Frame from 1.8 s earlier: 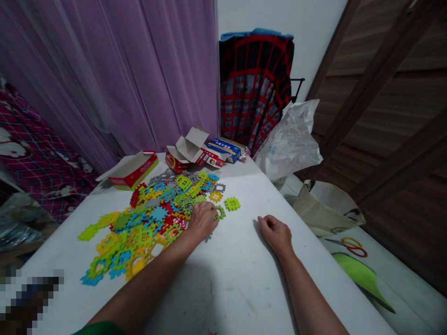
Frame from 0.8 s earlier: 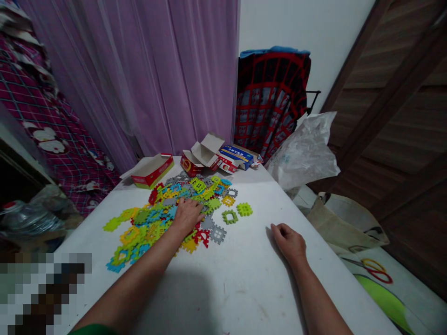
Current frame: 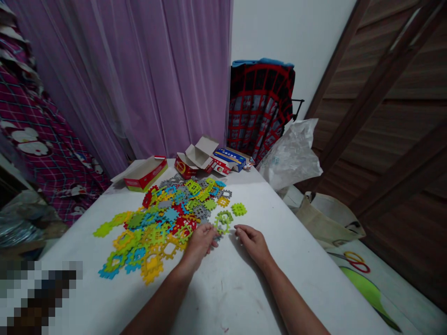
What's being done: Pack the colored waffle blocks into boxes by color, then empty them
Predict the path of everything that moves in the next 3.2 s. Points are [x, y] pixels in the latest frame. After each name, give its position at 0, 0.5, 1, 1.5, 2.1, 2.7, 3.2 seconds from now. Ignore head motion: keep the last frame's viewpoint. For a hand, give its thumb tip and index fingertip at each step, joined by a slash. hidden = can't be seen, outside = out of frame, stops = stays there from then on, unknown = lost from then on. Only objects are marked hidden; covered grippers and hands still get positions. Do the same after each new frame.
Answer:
green open-center waffle block: [222, 224] [227, 230] [229, 236] [230, 236] [214, 218] [225, 216] [225, 215]
left hand: [219, 227]/[215, 231] [224, 233]/[220, 234] [222, 232]/[221, 226] [219, 245]/[224, 229] [217, 223]/[217, 213] [220, 220]/[219, 213] [221, 221]/[220, 214]
right hand: [237, 228]/[234, 229] [235, 232]/[234, 237] [237, 233]/[237, 240] [237, 233]/[238, 239] [243, 222]/[239, 229] stops

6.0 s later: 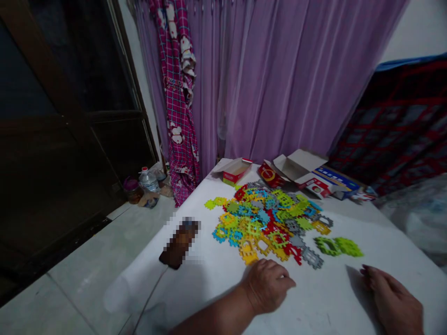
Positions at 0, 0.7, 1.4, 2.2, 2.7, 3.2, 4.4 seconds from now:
left hand: [293, 286]/[298, 283] [274, 264]/[288, 267] [221, 214]/[222, 209] [223, 221]/[225, 216] [224, 222]/[225, 217] [224, 221]/[224, 216] [249, 223]/[252, 216]
right hand: [375, 269]/[378, 272] [359, 252]/[350, 251] [237, 234]/[237, 222] [256, 238]/[253, 229] [293, 246]/[294, 236] [327, 257]/[320, 247] [297, 247]/[307, 243]

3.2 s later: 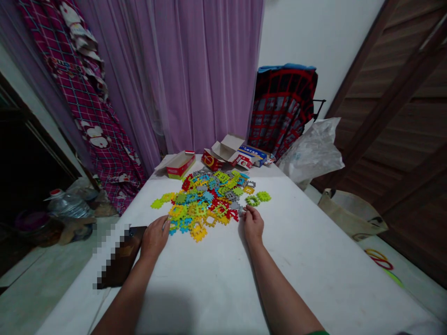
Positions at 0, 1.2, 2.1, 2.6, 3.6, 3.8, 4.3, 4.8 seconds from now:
green open-center waffle block: hidden [232, 208] [258, 218] [253, 198] stops
left hand: [168, 221]/[168, 217] [190, 212]/[192, 205] stops
right hand: [248, 211]/[244, 206] [230, 214]/[236, 207] [262, 223]/[264, 218] [253, 201]/[260, 201] [252, 204]/[259, 202] [252, 203]/[259, 201] [255, 203]/[258, 202] [239, 194]/[242, 189]

